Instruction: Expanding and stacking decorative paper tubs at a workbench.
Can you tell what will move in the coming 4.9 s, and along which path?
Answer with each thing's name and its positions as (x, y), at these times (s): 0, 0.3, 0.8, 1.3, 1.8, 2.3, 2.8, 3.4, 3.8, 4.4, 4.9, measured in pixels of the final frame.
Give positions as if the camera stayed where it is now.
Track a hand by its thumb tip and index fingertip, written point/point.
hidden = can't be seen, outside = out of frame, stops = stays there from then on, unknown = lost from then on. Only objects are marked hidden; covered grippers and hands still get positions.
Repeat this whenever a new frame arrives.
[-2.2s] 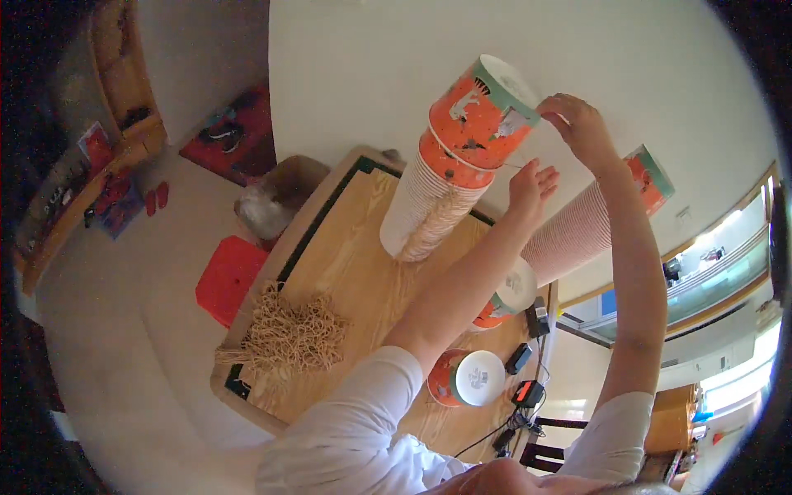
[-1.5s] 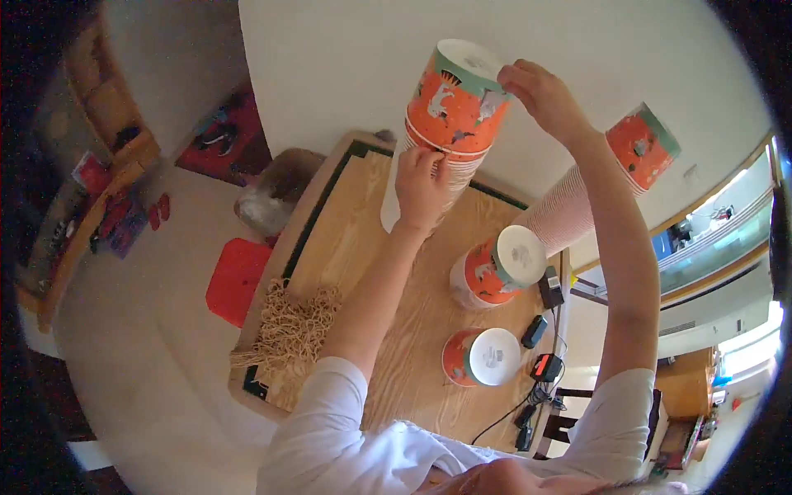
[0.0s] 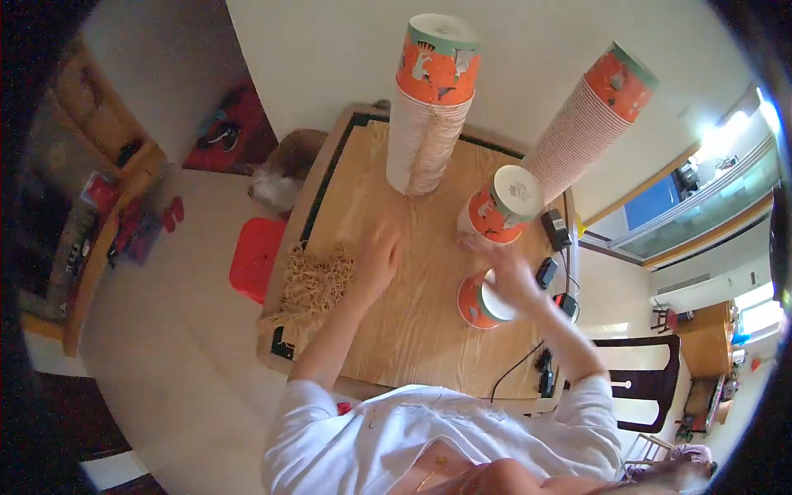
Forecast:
orange paper tub with green band: (485, 299) (487, 307) (450, 320) (457, 307) (427, 347) (401, 315) (391, 323) (375, 336) (363, 327) (423, 309) (423, 307)
left hand: (394, 248)/(395, 234) (399, 326)/(398, 320) (406, 352)/(402, 334) (405, 342)/(407, 339) (355, 279)/(356, 268) (429, 335)/(430, 307) (415, 352)/(422, 337) (418, 334)/(408, 324) (406, 325)/(398, 315) (409, 327)/(408, 311) (412, 314)/(411, 299)
right hand: (477, 275)/(482, 252) (490, 319)/(495, 311) (487, 329)/(496, 324) (491, 327)/(499, 328) (466, 356)/(470, 346) (445, 321)/(454, 314) (430, 307)/(437, 305) (420, 322)/(417, 322) (412, 322)/(411, 324) (429, 317)/(429, 311) (434, 313)/(435, 307)

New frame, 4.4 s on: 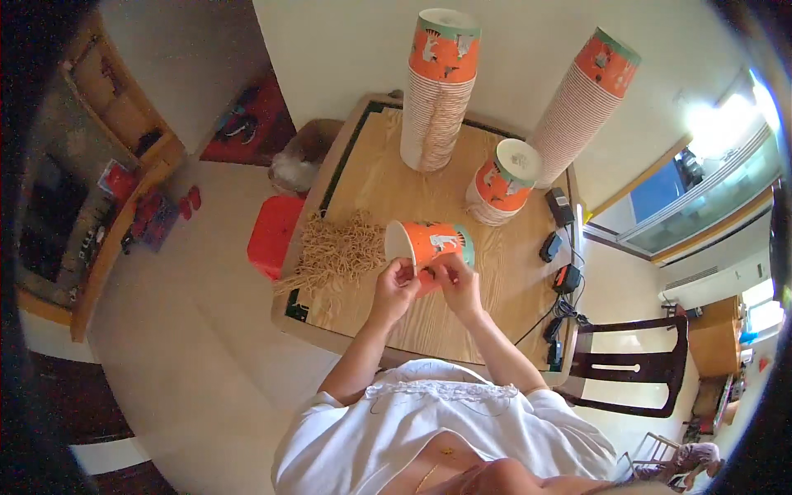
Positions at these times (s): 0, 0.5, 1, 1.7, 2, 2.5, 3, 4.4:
orange paper tub with green band: (429, 251) (431, 250) (431, 255) (444, 203) (489, 95) (475, 5) (450, 16) (444, 40)
left hand: (418, 280)/(417, 264) (421, 269)/(419, 255) (417, 264)/(419, 258) (434, 236)/(429, 217) (472, 170)/(464, 148) (438, 106)/(437, 88) (420, 50)/(425, 37) (424, 87)/(428, 76)
right hand: (436, 267)/(436, 263) (440, 263)/(441, 257) (438, 270)/(436, 262) (476, 218)/(482, 193) (528, 117)/(523, 87) (512, 11)/outside (497, 15)/outside (482, 29)/(474, 21)

